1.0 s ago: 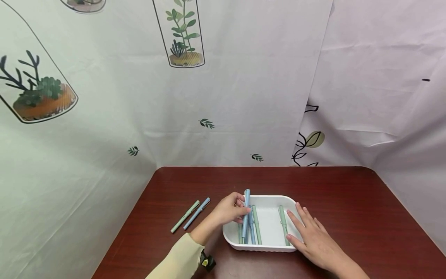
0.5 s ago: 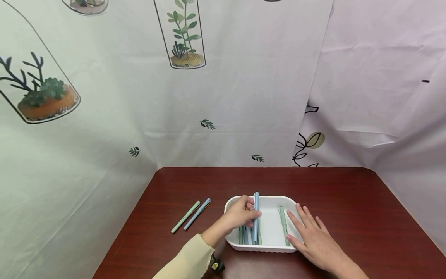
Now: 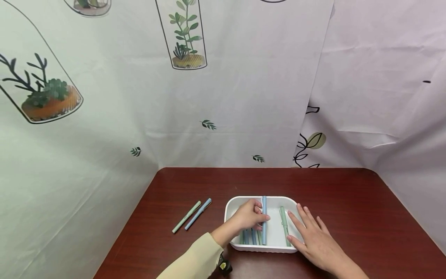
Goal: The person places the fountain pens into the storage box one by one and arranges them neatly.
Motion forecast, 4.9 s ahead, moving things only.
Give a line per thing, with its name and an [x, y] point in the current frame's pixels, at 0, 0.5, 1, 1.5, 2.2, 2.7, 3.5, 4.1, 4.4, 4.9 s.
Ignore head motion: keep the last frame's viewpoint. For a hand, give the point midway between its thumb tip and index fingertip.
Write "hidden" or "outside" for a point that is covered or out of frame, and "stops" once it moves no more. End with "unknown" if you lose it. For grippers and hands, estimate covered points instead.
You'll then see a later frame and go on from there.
light blue fountain pen: [265, 221] [268, 222] [276, 223] [278, 225] stops
left hand: [265, 217] [269, 219] [276, 222] [278, 225] [282, 228] [278, 225] [277, 220] [258, 214] [244, 210] [221, 208]

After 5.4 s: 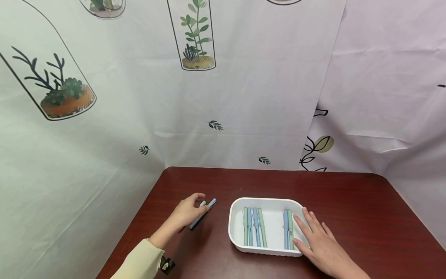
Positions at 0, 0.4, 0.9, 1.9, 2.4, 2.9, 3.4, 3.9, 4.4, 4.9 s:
light green fountain pen: [202, 205] [202, 205] [192, 213] [191, 213] [190, 212] [190, 209] [195, 208] [204, 207] [215, 206] [223, 207]
left hand: [204, 204] [193, 205] [189, 209] [189, 216] [187, 215] [188, 209] [195, 205] [204, 205] [215, 205] [224, 205]

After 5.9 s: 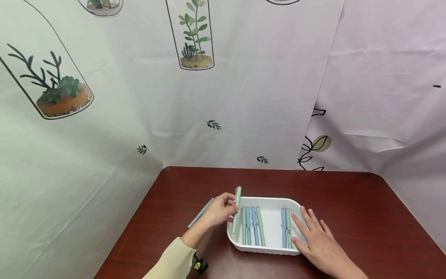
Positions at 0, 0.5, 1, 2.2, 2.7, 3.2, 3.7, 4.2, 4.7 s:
light green fountain pen: [236, 210] [244, 212] [252, 215] [268, 221] [272, 223] [274, 224] [277, 226] [280, 227] [280, 228]
left hand: [235, 207] [244, 209] [252, 211] [268, 218] [272, 222] [274, 224] [276, 228] stops

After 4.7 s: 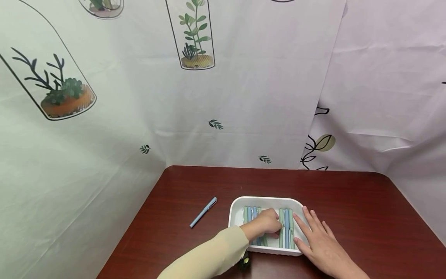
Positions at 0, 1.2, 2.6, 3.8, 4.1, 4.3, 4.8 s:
left hand: [277, 231] [253, 211] [208, 200] [205, 206] stops

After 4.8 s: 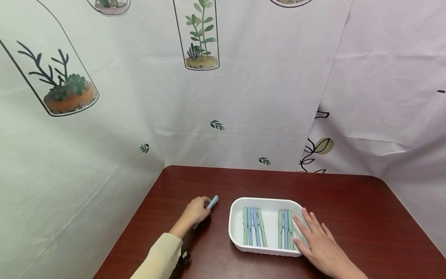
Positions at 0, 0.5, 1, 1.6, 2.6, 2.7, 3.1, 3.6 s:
light blue fountain pen: [206, 212] [211, 210] [221, 203] [241, 205] [265, 213] [266, 214] [269, 219] hidden
left hand: [206, 210] [208, 206] [217, 199] [236, 202] [262, 210] [263, 211] [267, 216] unknown

